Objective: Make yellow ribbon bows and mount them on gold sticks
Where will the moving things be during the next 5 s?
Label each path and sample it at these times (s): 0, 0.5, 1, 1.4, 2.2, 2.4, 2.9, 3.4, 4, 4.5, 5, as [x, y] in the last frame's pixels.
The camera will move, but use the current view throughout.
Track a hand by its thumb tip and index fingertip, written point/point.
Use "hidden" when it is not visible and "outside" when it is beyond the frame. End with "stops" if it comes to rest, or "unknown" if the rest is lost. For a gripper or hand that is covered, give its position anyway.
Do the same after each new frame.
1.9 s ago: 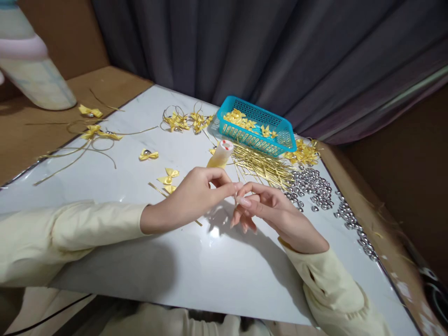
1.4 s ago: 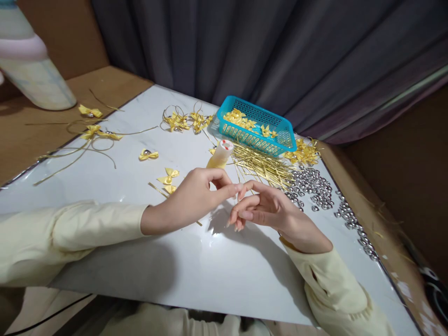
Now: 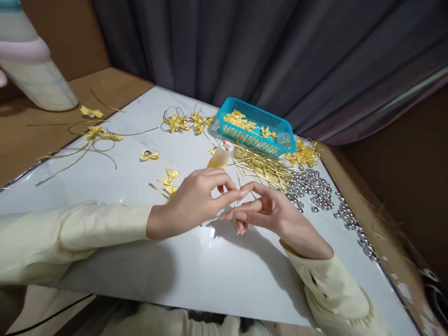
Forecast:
small strip of clear tape: [239, 195] [243, 199] [240, 204] [238, 207] [242, 206] hidden hidden hidden hidden hidden hidden
left hand: [241, 191]/[236, 201] [247, 205]/[243, 215] [236, 210]/[236, 216] [240, 211]/[233, 215] [241, 213]/[240, 218] [241, 214]/[239, 218] [231, 216]/[233, 217] [230, 215]/[227, 217] [248, 205]/[268, 179] [272, 192]/[247, 207] [270, 186]/[246, 199]
right hand: [235, 212]/[242, 199] [240, 207]/[250, 197] [239, 213]/[248, 198] [241, 211]/[245, 196] [244, 215]/[250, 203] [245, 215]/[249, 203] [243, 217]/[248, 203] [241, 217]/[247, 203] [266, 205]/[273, 195] [279, 202]/[285, 194] [272, 203]/[267, 196]

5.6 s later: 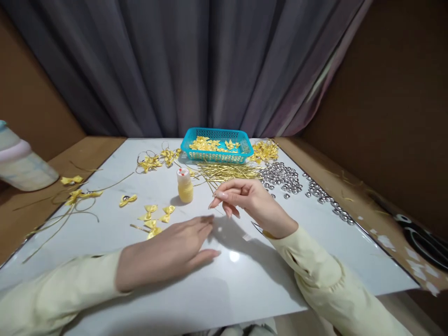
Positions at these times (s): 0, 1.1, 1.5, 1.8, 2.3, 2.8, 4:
small strip of clear tape: hidden hidden [202, 305] [202, 306] [188, 238] [187, 223] [188, 230]
right hand: [218, 193]/[216, 199] [219, 196]/[218, 198] [218, 197]/[218, 199] [218, 198]/[218, 199] [212, 218]/[213, 221] [192, 234]/[199, 243] [183, 236]/[194, 249]

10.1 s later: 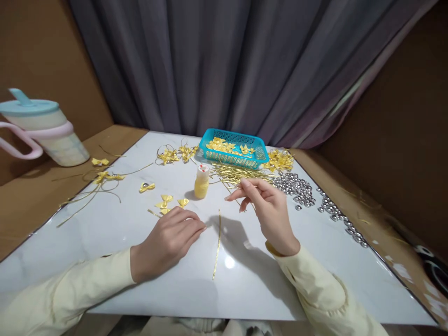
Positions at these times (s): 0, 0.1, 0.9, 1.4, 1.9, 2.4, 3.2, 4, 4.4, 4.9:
right hand: [243, 180]/[237, 188] [242, 180]/[237, 190] [211, 224]/[212, 227] [220, 207]/[222, 214] [224, 203]/[228, 211] [218, 208]/[217, 218] [208, 223]/[207, 229] [221, 199]/[223, 207] [212, 206]/[216, 216] [211, 212]/[216, 204]

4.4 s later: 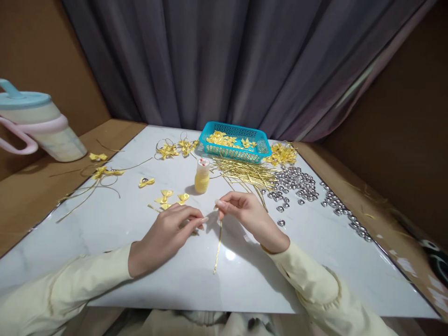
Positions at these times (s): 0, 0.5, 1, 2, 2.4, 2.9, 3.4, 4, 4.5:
right hand: [213, 202]/[217, 211] [212, 207]/[217, 199] [212, 212]/[221, 201] [211, 213]/[219, 203] stops

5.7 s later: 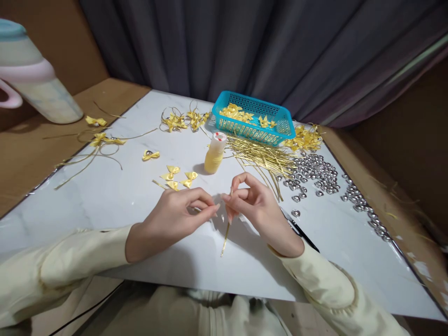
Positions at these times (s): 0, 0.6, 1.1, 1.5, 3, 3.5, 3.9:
right hand: [222, 193]/[234, 193] [221, 194]/[235, 193] [223, 194]/[235, 192] [223, 193]/[235, 191] [221, 193]/[235, 193] [219, 193]/[232, 192] [217, 197]/[223, 194]

